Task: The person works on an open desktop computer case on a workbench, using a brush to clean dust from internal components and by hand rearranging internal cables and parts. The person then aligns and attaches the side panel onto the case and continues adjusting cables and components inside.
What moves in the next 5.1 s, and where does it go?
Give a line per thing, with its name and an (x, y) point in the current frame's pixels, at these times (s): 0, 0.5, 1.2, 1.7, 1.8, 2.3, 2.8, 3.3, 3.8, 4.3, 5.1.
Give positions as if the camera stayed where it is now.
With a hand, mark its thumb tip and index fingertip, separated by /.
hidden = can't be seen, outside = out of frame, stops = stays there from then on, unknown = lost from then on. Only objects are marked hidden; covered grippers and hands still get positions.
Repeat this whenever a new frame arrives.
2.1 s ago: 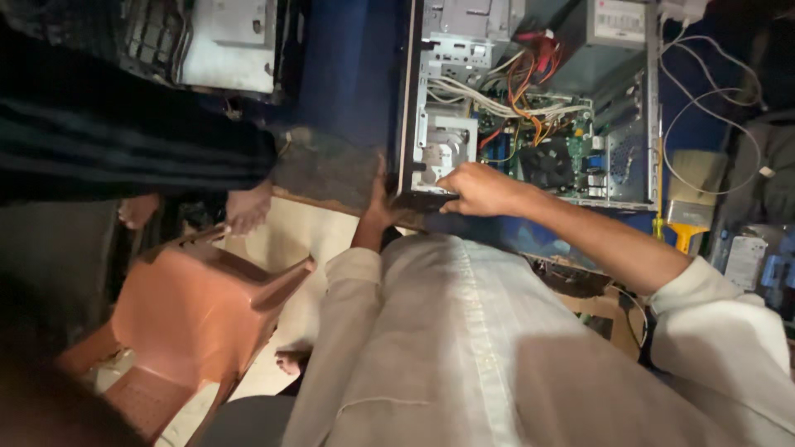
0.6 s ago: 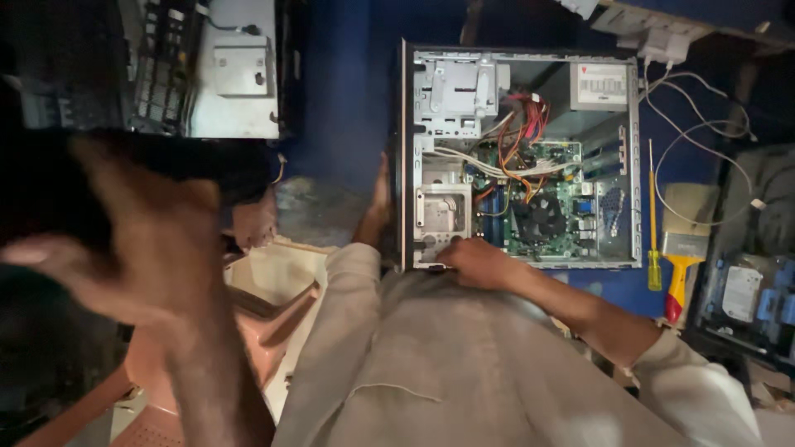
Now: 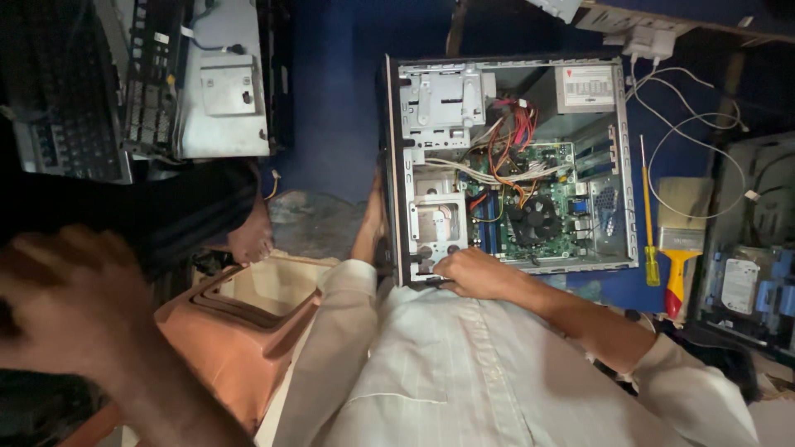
open desktop computer case: (512, 168) (514, 159) (508, 172) (514, 169) (515, 167) (514, 168) (513, 163) (526, 136) (522, 145) (516, 142) (499, 161)
left hand: (383, 166)/(401, 164) (377, 161)/(408, 167) (375, 123)/(402, 129) (365, 115)/(394, 128) (371, 104)/(402, 122) (373, 78)/(408, 72) (381, 80)/(407, 78) (387, 215)/(419, 221) (387, 201)/(424, 207) (376, 193)/(366, 182) (402, 205)/(373, 149)
right hand: (447, 289)/(447, 278) (443, 285)/(445, 271) (447, 295)/(446, 285) (449, 292)/(454, 279) (454, 295)/(461, 280) (461, 302)/(472, 287) (461, 302)/(472, 286) (463, 269)/(471, 249) (449, 270)/(461, 253) (436, 265)/(439, 253) (420, 268)/(435, 259)

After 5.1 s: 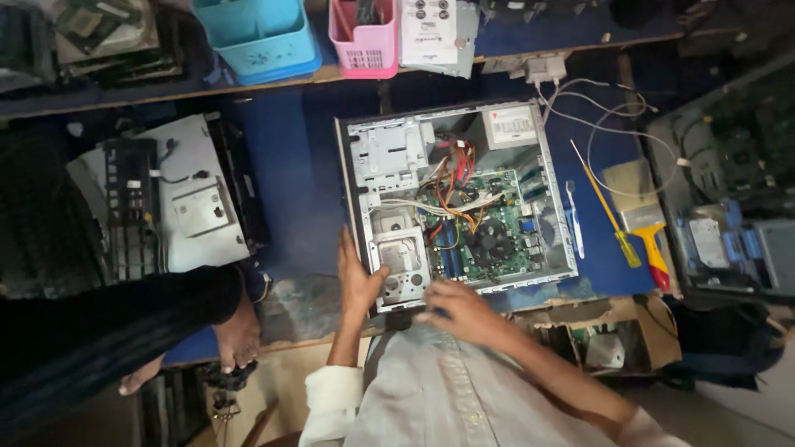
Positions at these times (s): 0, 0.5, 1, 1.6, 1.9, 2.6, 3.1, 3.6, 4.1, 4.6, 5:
small blue brush: hidden hidden hidden hidden hidden (557, 183) (479, 198) (512, 196) (537, 211) (489, 227) (492, 246)
white cable bundle with yellow connector: (437, 211) (437, 211) (437, 211) (437, 211) (422, 193) (393, 159) (446, 156) (499, 224) (389, 213) (359, 161) (357, 185)
left hand: (386, 268)/(343, 226) (371, 276)/(333, 232) (359, 282)/(322, 242) (424, 267)/(420, 237) (468, 234)/(487, 201) (385, 202)/(379, 189) (452, 216)/(436, 192) (472, 186)/(471, 174) (440, 237)/(441, 233) (376, 165)/(354, 148) (421, 216)/(421, 211)
right hand: (418, 322)/(429, 310) outside outside (596, 204)/(590, 208) (559, 229)/(578, 216) (577, 205)/(570, 193) (498, 214)/(492, 211) (529, 214)/(519, 216) (557, 224)/(552, 215) (498, 227)/(498, 225) (510, 251)/(501, 246)

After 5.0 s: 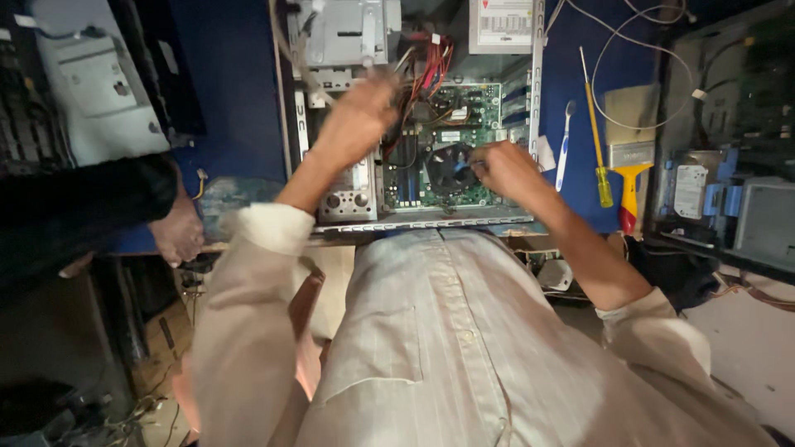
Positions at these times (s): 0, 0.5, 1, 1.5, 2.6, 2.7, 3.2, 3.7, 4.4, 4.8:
small blue brush: (463, 163) (468, 157) (463, 156) (450, 157) (480, 137) (479, 157) (476, 161) (460, 153) (454, 157) (468, 155)
white cable bundle with yellow connector: (298, 68) (401, 115) (382, 164) (374, 194) (360, 198) (363, 195) (378, 193) stops
left hand: (385, 118)/(386, 112) (430, 143)/(432, 130) (430, 163)/(428, 152) (425, 158)/(433, 155) (431, 152)/(437, 145) (436, 158)/(436, 151) (437, 165)/(432, 155) stops
right hand: (481, 170)/(473, 163) (485, 164)/(476, 158) (477, 161)/(470, 157) (469, 174)/(462, 167) (492, 142)/(486, 134) (492, 161)/(486, 154) (486, 160)/(478, 157) (468, 159)/(462, 145) (465, 159)/(458, 155) (482, 152)/(473, 149)

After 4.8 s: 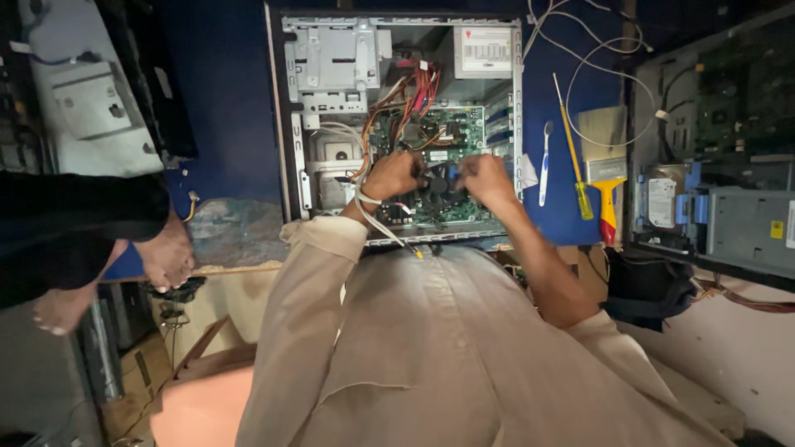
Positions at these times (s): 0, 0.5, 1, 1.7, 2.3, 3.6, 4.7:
small blue brush: (455, 174) (459, 172) (451, 167) (457, 186) (451, 201) (441, 188) (404, 19)
right hand: (468, 171)/(459, 169) (467, 170)/(457, 167) (462, 167)/(454, 166) (462, 182)/(456, 182) (466, 203)/(455, 195) (459, 193)/(452, 186) (430, 10)/(425, 6)

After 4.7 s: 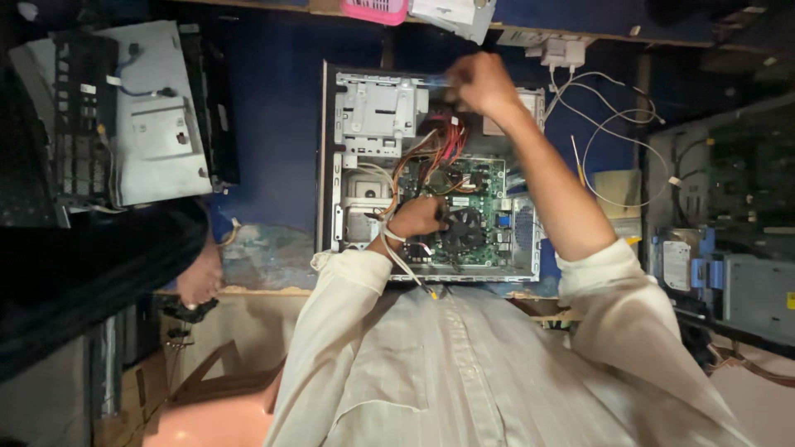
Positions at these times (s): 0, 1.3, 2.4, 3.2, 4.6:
small blue brush: (439, 82) hidden (395, 292) (352, 295) (515, 210)
white cable bundle with yellow connector: (390, 246) (411, 236) (404, 222) (404, 222) (362, 222)
left hand: (447, 229)/(445, 215) (475, 235)/(477, 202) (433, 338)/(436, 311) (329, 231)/(341, 214) (374, 246)/(371, 240)
right hand: (463, 77)/(458, 72) (369, 121)/(359, 121) (389, 251)/(381, 248) (377, 299)/(367, 293) (529, 230)/(521, 215)

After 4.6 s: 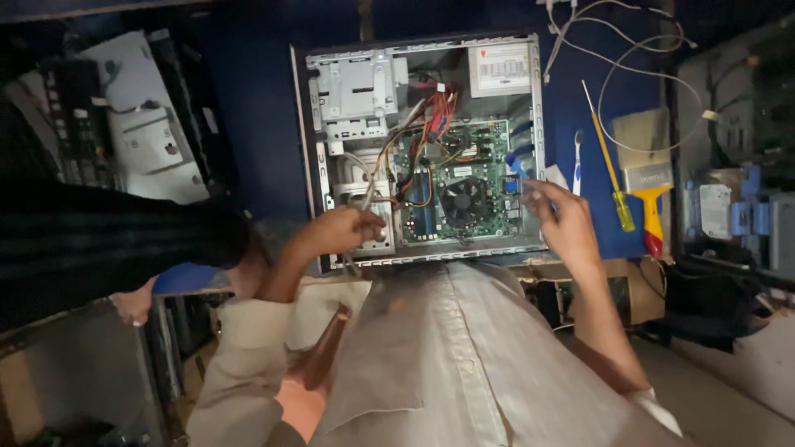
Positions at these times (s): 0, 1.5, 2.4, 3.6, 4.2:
small blue brush: (520, 173) (501, 105) (480, 39) (467, 131) (436, 179)
white cable bundle with yellow connector: (364, 205) (362, 167) (362, 167) (362, 167) hidden
left hand: (379, 228)/(378, 222) (439, 179)/(420, 132) (419, 156)/(411, 145) (437, 164)/(429, 152) (408, 163)/(408, 139)
right hand: (537, 193)/(528, 177) (495, 153)/(499, 141) (464, 76)/(469, 14) (463, 150)/(461, 128) (445, 191)/(435, 179)

